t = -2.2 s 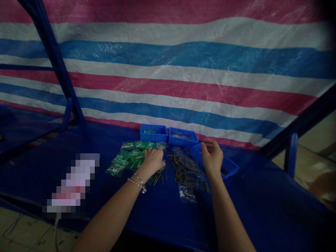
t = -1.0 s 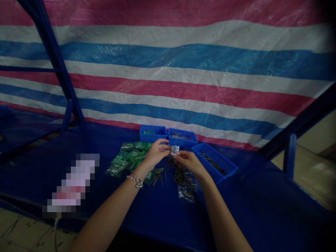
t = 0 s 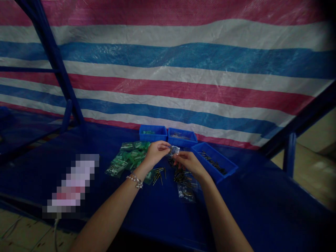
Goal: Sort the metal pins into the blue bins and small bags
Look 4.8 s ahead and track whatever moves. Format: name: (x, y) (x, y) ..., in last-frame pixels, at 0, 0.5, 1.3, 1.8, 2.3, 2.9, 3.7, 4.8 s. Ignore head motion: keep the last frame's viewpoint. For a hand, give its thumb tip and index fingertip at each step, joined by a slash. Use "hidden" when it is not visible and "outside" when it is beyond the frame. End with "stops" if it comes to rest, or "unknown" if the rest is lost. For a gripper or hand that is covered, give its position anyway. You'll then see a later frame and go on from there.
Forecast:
small clear plastic bag: (174, 151) (177, 150) (178, 149) (179, 153) (180, 163) (184, 140) hidden hidden
bunch of thin silver needles: (171, 149) (162, 148) (162, 149) (163, 150) hidden hidden hidden hidden
left hand: (170, 150)/(171, 147) (170, 150)/(171, 150) (168, 150)/(170, 151) (169, 151)/(169, 149) (165, 155)/(168, 153) (166, 157)/(168, 154) (163, 153)/(167, 150) (172, 156)/(171, 154)
right hand: (174, 156)/(174, 160) (177, 154)/(176, 146) (179, 151)/(178, 143) (183, 147)/(183, 148) (179, 157)/(180, 160) (186, 140)/(187, 139) (176, 155)/(175, 157) (176, 157)/(175, 158)

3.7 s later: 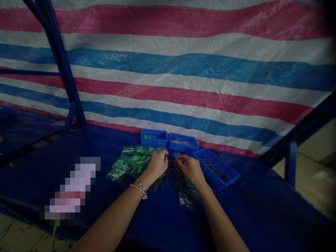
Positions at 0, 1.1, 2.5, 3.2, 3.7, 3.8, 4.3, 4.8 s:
dark metal pin: (175, 159) (176, 163) (176, 158) (177, 158) (176, 158) (177, 158) (179, 155) (209, 148)
left hand: (166, 158)/(169, 155) (174, 162)/(173, 160) (174, 158)/(174, 157) (174, 159)/(173, 158) (174, 158)/(174, 157) (174, 159)/(174, 158) (174, 158)/(173, 155) (170, 157)/(171, 154)
right hand: (178, 161)/(178, 162) (179, 163)/(177, 164) (179, 161)/(177, 159) (180, 160)/(178, 158) (179, 161)/(178, 160) (180, 161)/(178, 160) (183, 157)/(182, 156) (212, 149)/(213, 149)

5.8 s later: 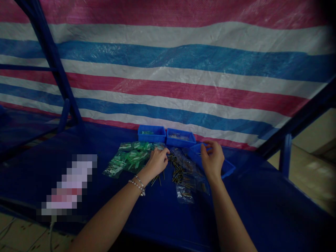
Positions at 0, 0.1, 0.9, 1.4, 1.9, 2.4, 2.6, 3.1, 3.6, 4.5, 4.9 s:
dark metal pin: hidden hidden (173, 155) (174, 152) (175, 151) (174, 150) (174, 150) (174, 151) (174, 151) (174, 153) (185, 146)
left hand: (166, 160)/(170, 155) (166, 161)/(169, 156) (172, 156)/(174, 151) (172, 153)/(174, 148) (173, 154)/(173, 152) (173, 152)/(172, 152) (172, 152)/(172, 151) (172, 152)/(171, 151) (171, 152)/(171, 152) (171, 153)/(170, 152) (171, 158)/(170, 154)
right hand: (204, 146)/(204, 143) (197, 147)/(196, 145) (174, 158)/(171, 157) (174, 156)/(174, 155) (177, 152)/(177, 151) (177, 152)/(177, 151) (177, 153)/(176, 151) (176, 153)/(175, 152) (176, 153)/(175, 153) (175, 154)/(174, 153) (188, 147)/(188, 146)

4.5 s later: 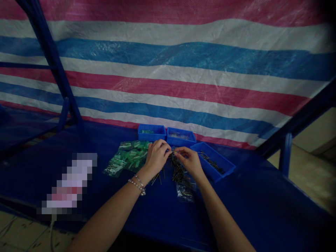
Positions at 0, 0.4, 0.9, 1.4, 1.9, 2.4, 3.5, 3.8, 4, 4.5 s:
dark metal pin: (174, 152) (186, 145) hidden hidden hidden hidden hidden hidden hidden hidden
left hand: (171, 152)/(171, 151) (171, 157)/(171, 154) (171, 165)/(172, 162) (169, 163)/(170, 163) (166, 161)/(168, 159) (169, 162)/(170, 158) (170, 152)/(171, 154) stops
right hand: (175, 153)/(175, 152) (188, 146)/(188, 145) (203, 145)/(206, 140) (180, 154)/(178, 148) (174, 163)/(172, 158) (175, 159)/(173, 152) (177, 154)/(175, 155) stops

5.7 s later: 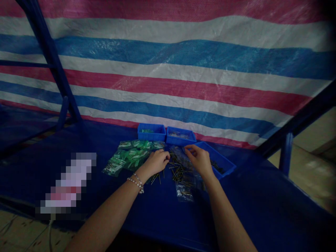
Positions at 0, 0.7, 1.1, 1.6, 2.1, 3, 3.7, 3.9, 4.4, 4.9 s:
dark metal pin: hidden (174, 158) (174, 154) (174, 151) (174, 151) (196, 142) (219, 138) hidden hidden hidden
left hand: (167, 161)/(170, 160) (173, 158)/(174, 158) (175, 155)/(174, 153) (172, 155)/(172, 158) (169, 151)/(170, 152) (116, 147)/(106, 143) (144, 151)/(147, 147) (149, 155)/(153, 153) (151, 158)/(156, 158) (152, 160)/(157, 160)
right hand: (187, 150)/(185, 149) (173, 160)/(172, 161) (173, 156)/(173, 156) (175, 152)/(174, 151) (177, 151)/(175, 155) (198, 144)/(197, 145) (225, 142)/(226, 139) (217, 146)/(218, 143) (179, 154)/(179, 151) (164, 165)/(160, 165)

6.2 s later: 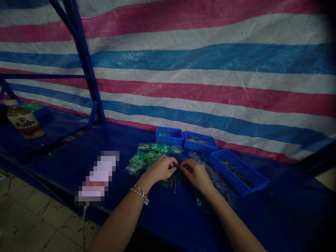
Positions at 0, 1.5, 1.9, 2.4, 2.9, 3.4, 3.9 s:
dark metal pin: (179, 166) (180, 163) (179, 163) (231, 143) hidden hidden hidden
left hand: (175, 169)/(178, 167) (177, 162)/(178, 162) (178, 161)/(177, 162) (171, 153)/(172, 154) (167, 153)/(169, 152) (163, 153)/(166, 152) (164, 157)/(168, 157)
right hand: (182, 168)/(180, 168) (182, 166)/(179, 167) (181, 166)/(179, 167) (238, 150)/(235, 147) (237, 151)/(240, 149) (205, 152)/(199, 152) (176, 174)/(173, 169)

